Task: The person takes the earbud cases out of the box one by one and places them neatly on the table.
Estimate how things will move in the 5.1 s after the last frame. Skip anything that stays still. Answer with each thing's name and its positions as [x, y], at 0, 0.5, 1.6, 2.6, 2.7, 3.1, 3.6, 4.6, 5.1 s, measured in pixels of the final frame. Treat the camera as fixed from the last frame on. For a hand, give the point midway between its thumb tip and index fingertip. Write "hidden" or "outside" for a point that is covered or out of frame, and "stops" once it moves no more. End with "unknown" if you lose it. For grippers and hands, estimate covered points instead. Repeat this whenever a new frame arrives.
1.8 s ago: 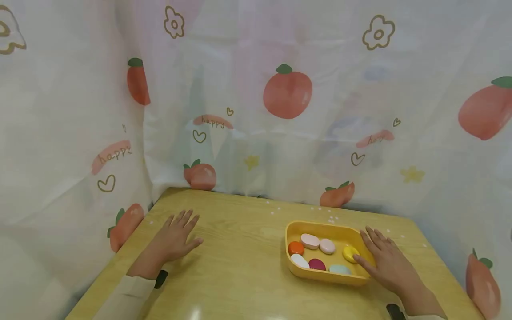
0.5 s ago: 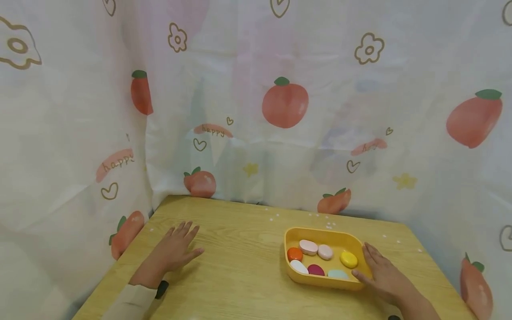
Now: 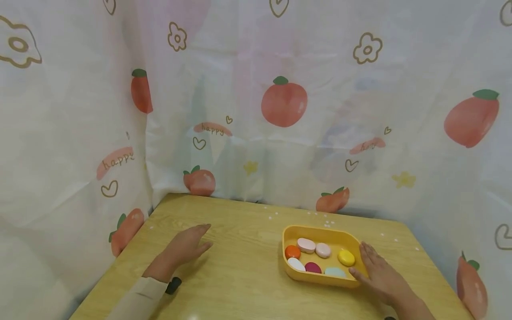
left hand: [221, 234] [240, 233] [279, 227] [298, 221] [300, 220] [307, 223] [315, 225] [320, 236] [320, 246]

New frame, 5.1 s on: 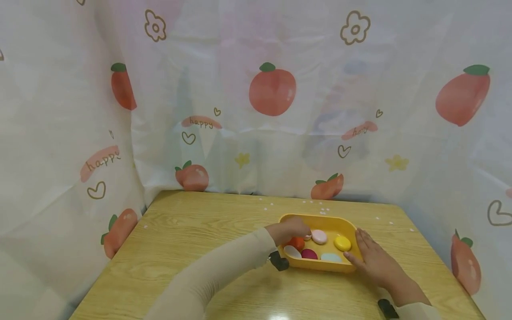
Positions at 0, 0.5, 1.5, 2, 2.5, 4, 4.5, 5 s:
round orange earbud case: [297, 243] [303, 243] [314, 245] [314, 245] [312, 242] [302, 232] [292, 225] [277, 218]

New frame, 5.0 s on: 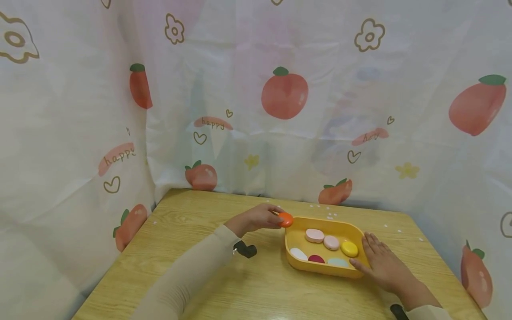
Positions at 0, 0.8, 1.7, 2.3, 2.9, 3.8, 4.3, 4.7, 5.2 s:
round orange earbud case: [285, 220] [270, 223] [266, 230] stops
left hand: [294, 218] [279, 223] [275, 227] [274, 228] [273, 230] [271, 220] [290, 213] [303, 213] [316, 218]

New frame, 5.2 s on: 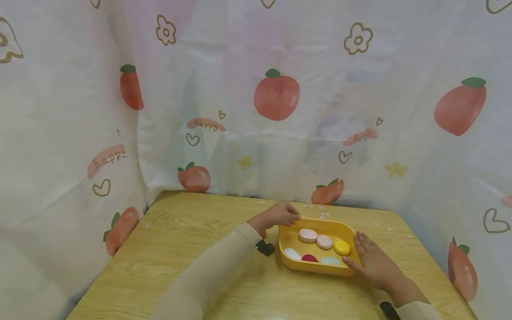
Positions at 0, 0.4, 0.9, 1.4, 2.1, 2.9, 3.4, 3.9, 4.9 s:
oblong pink earbud case: [307, 236] [307, 236] [307, 236] [309, 238] [311, 238] [312, 239] [311, 237] [309, 231] [288, 216]
left hand: [309, 217] [314, 222] [320, 230] [322, 234] [319, 241] [320, 241] [322, 235] [320, 231] [301, 215]

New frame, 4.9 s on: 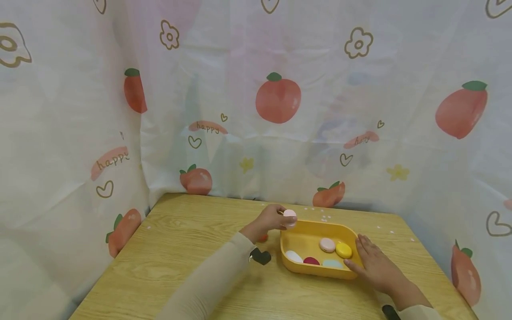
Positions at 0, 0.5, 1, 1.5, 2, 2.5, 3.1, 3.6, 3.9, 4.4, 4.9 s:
oblong pink earbud case: [290, 218] [275, 218] [259, 219] [247, 220] [243, 226] [242, 229] stops
left hand: [302, 217] [288, 217] [273, 219] [261, 220] [255, 224] [254, 228] [254, 227] [253, 227] [253, 227] [251, 222] [264, 213]

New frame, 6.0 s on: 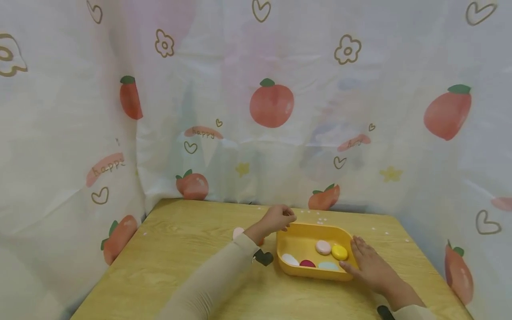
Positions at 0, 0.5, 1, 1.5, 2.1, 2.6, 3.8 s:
left hand: [305, 217] [322, 223] [332, 231] [338, 238] [340, 242] [332, 252] [334, 245]

